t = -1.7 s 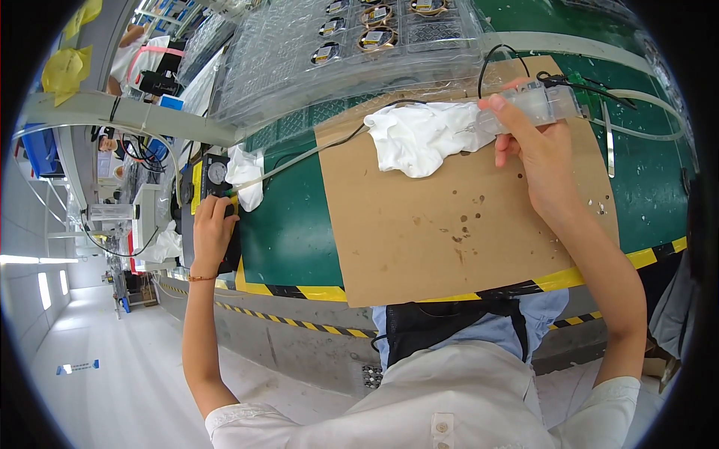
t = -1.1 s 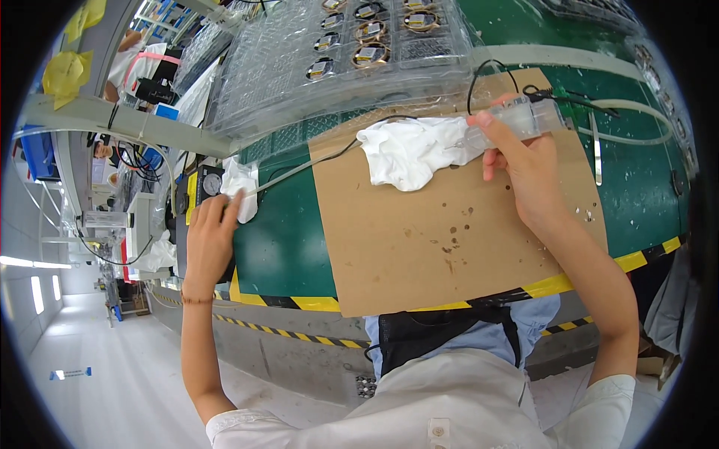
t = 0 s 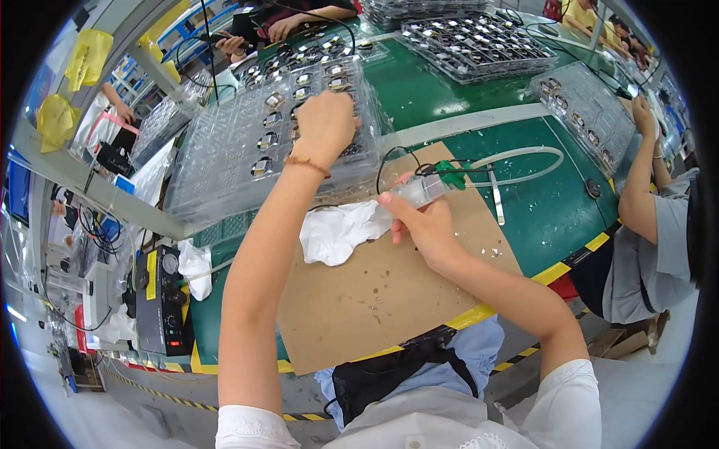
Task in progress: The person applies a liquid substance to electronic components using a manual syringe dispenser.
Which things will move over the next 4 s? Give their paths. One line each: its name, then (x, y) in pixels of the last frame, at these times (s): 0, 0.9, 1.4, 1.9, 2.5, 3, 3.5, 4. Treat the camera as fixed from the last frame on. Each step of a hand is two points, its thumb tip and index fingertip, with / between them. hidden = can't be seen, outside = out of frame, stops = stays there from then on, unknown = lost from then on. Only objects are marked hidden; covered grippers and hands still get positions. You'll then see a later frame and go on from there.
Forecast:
clear syringe dispenser with green cap: (418, 191) (421, 206) (423, 226) (421, 214) (397, 248) stops
left hand: (350, 120)/(339, 113) (351, 295)/(347, 274) (355, 296)/(360, 284) (358, 290)/(357, 275) (359, 290)/(357, 274) (358, 288)/(357, 273) (357, 288)/(357, 267) (356, 289)/(357, 262)
right hand: (384, 199)/(396, 189) (383, 218)/(393, 201) (392, 229)/(403, 204) (386, 216)/(401, 194) (373, 268)/(381, 230) (372, 271)/(379, 231) (374, 270)/(381, 229) (376, 271)/(384, 227)

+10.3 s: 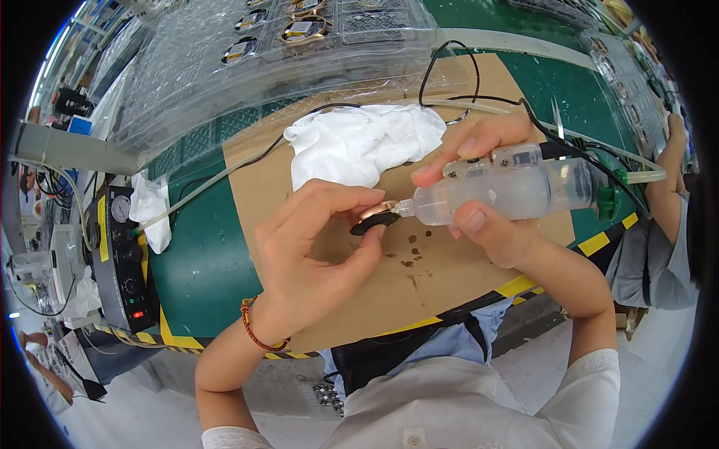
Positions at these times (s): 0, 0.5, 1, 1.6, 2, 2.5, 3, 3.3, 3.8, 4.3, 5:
clear syringe dispenser with green cap: (508, 191) (508, 194) (510, 192) (511, 188) (519, 186) (449, 141) (395, 224) (406, 214) (425, 195) (444, 175) (483, 122)
round black and gold watch case: (375, 219) (376, 219) (376, 220) (377, 219) (374, 217) (311, 146) (619, 140) (616, 149) stops
round black and gold watch case: (303, 31) (303, 31) (303, 31) (303, 31) (303, 31) (303, 31) (303, 31) (303, 31) (303, 31) (294, 4) (372, 244)
left hand: (372, 227)/(378, 196) (369, 226)/(376, 199) (371, 229)/(364, 191) (370, 227)/(363, 187) (367, 227)/(359, 189) (308, 158)/(277, 98) (605, 132)/(598, 117) (605, 142)/(598, 118) outside (298, 49)/(276, 33) (382, 241)/(398, 224)
right hand: (462, 217)/(475, 137) (454, 222)/(473, 143) (454, 218)/(472, 142) (451, 215)/(472, 141) (493, 203)/(489, 130) (401, 159)/(418, 118) (384, 210)/(364, 173) (376, 195)/(353, 168) (398, 187)/(393, 152) (394, 174)/(409, 132) (432, 129)/(449, 107)

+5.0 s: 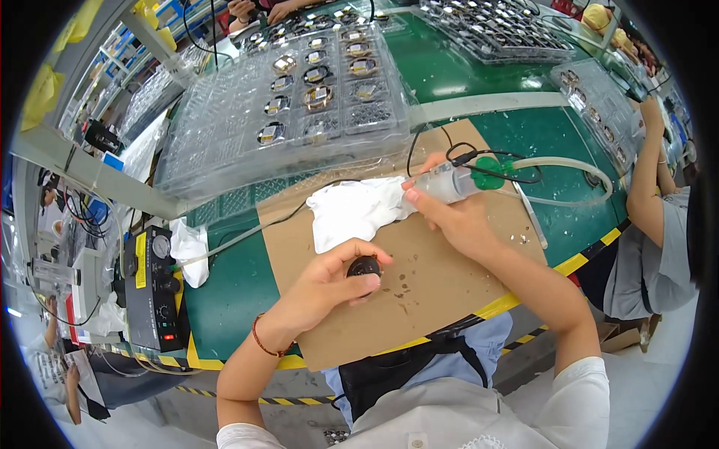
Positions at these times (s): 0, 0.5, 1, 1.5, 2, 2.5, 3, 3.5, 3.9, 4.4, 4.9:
clear syringe dispenser with green cap: (449, 183) (451, 178) (461, 212) (440, 234) (442, 230) (443, 226) (444, 226) (449, 228) (445, 232) (443, 232) (457, 223)
left hand: (376, 275)/(388, 264) (382, 279)/(381, 257) (382, 269)/(375, 252) (381, 267)/(376, 251) (382, 267)/(376, 250) (385, 270)/(377, 251) (386, 271)/(375, 245) (385, 270)/(374, 244) (386, 271)/(376, 245) (390, 267)/(383, 240) (390, 261)/(383, 241)
right hand: (411, 194)/(424, 174) (418, 183)/(430, 162) (430, 221)/(437, 184) (407, 260)/(414, 211) (407, 250)/(418, 204) (414, 245)/(424, 201) (413, 245)/(425, 199) (419, 247)/(426, 201) (409, 257)/(416, 211) (427, 248)/(432, 198) (442, 232)/(447, 192)

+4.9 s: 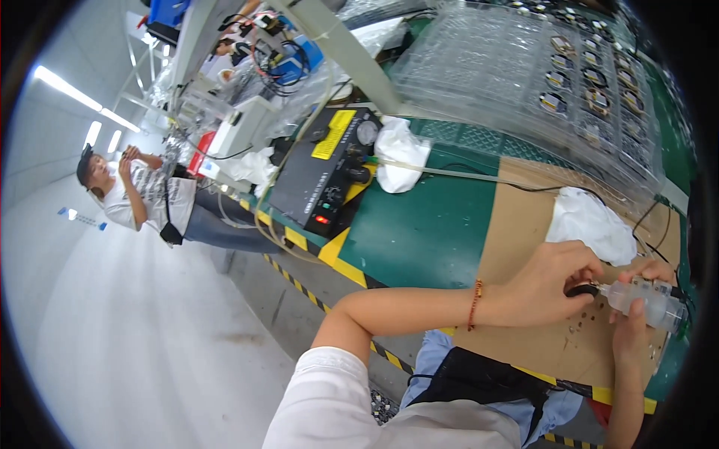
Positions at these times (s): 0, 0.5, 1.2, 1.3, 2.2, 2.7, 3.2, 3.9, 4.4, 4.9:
left hand: (585, 295)/(593, 275) (588, 298)/(595, 284) (580, 297)/(583, 280) (578, 296)/(581, 280) (578, 298)/(580, 267) (577, 297)/(578, 267) (574, 297)/(582, 266) (573, 298)/(588, 283) (572, 301)/(591, 270) (571, 303)/(588, 272)
right hand: (636, 303)/(648, 269) (633, 305)/(637, 277) (621, 299)/(637, 270) (622, 298)/(636, 269) (624, 301)/(640, 270) (622, 301)/(640, 271) (624, 299)/(639, 270) (622, 296)/(637, 270) (621, 299)/(637, 272) (626, 304)/(645, 273)

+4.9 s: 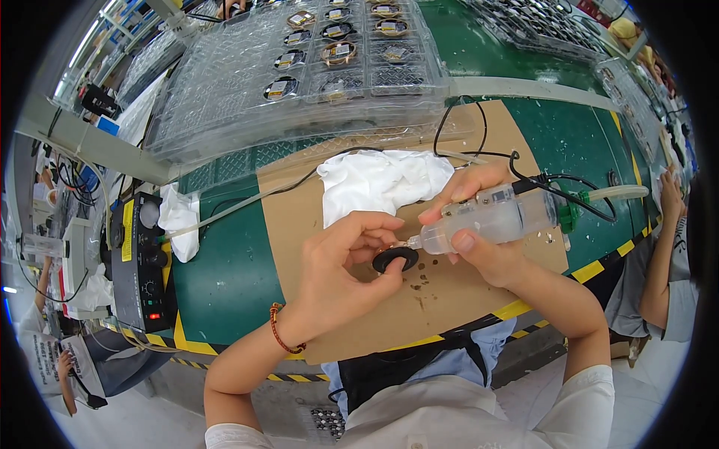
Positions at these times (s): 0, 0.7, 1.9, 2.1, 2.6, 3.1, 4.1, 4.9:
clear syringe dispenser with green cap: (492, 219) (495, 222) (503, 217) (504, 217) (504, 217) (506, 213) (451, 166) (408, 120)
round black and gold watch case: (394, 258) (392, 256) (385, 254) (383, 252) (379, 248) (377, 249) (387, 163) (604, 182)
left hand: (399, 264)/(398, 225) (392, 261)/(387, 232) (378, 256)/(365, 228) unknown
right hand: (455, 238)/(468, 187) (458, 240)/(471, 188) (460, 237)/(471, 185) (460, 239)/(471, 187) (463, 238)/(473, 186) (466, 232)/(476, 183) (419, 173)/(422, 160) (392, 182)/(385, 197)

